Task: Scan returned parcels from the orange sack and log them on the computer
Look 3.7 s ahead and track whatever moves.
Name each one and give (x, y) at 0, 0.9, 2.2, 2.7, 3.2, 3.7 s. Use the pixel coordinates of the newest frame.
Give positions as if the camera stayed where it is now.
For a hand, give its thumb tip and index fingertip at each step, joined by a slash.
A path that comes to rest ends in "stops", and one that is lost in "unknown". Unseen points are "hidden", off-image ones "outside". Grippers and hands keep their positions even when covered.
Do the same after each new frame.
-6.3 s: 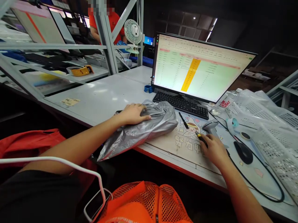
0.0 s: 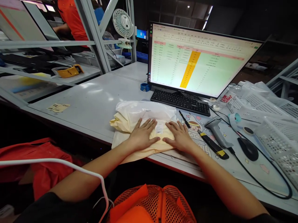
yellow garment in clear bag: (144, 128) (144, 128) (144, 128) (144, 128) (136, 126) (136, 125)
grey barcode scanner: (217, 131) (208, 120) (207, 125) (203, 126) (219, 128) (221, 125)
left hand: (159, 138)/(157, 122) (162, 139)/(163, 125) (151, 129)/(147, 118) (149, 130)/(147, 119) (151, 145)/(151, 127) (136, 140)/(139, 127)
right hand: (163, 139)/(165, 124) (208, 129)/(208, 132) (213, 138)/(212, 137) (205, 134)/(208, 137) (217, 132)/(223, 129) (190, 113)/(193, 110)

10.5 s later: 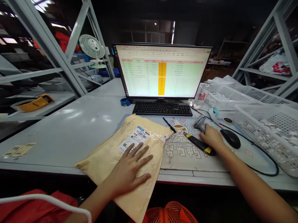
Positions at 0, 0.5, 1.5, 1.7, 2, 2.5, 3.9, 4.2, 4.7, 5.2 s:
black and yellow utility knife: (200, 144) (200, 144) (200, 144) (200, 144) (200, 144) (200, 144) (187, 112) (198, 137) (206, 148) (206, 148)
grey barcode scanner: (203, 126) (180, 131) (201, 122) (206, 129) stops
yellow mailer with black lettering: (130, 160) (130, 160) (130, 160) (130, 160) (130, 160) (130, 160) (93, 147) (109, 145) (106, 158) (106, 161)
left hand: (149, 174)/(153, 157) (151, 175)/(154, 157) (149, 163)/(149, 150) (149, 162)/(149, 150) (148, 161)/(149, 150) (146, 164)/(148, 153) outside/(7, 145) (11, 139)/(31, 134) outside/(28, 139) (98, 120)/(99, 127)
right hand: (202, 132)/(206, 127) (182, 143)/(179, 140) (194, 118)/(197, 115) (181, 116)/(181, 111) (176, 115)/(179, 114) (175, 122)/(177, 117) (181, 113)/(179, 106) (196, 135)/(194, 130) (101, 158)/(101, 132) (91, 147)/(94, 141)

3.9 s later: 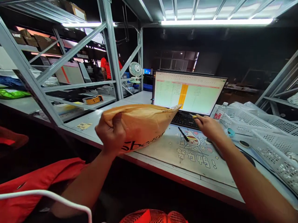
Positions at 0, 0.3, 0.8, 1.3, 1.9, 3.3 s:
black and yellow utility knife: (200, 120) (209, 148) (215, 158) stops
yellow mailer with black lettering: (139, 127) (144, 130) (143, 136) (138, 141) (140, 134) (132, 131)
left hand: (117, 112)/(116, 112) (117, 110)/(118, 111) (117, 111)/(121, 112) (143, 113)/(140, 118) (134, 105)/(131, 107) (128, 95)/(125, 97)
right hand: (195, 121)/(194, 117) (207, 146)/(206, 143) (145, 132)/(147, 118) (138, 126)/(138, 125) (134, 130)/(136, 133) (124, 152)/(129, 154)

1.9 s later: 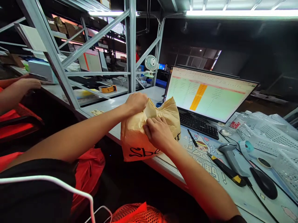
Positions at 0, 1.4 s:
yellow mailer with black lettering: (149, 130) (142, 125)
left hand: (147, 99)/(144, 100) (142, 88)/(139, 89)
right hand: (144, 125)/(146, 128) (132, 146)/(136, 149)

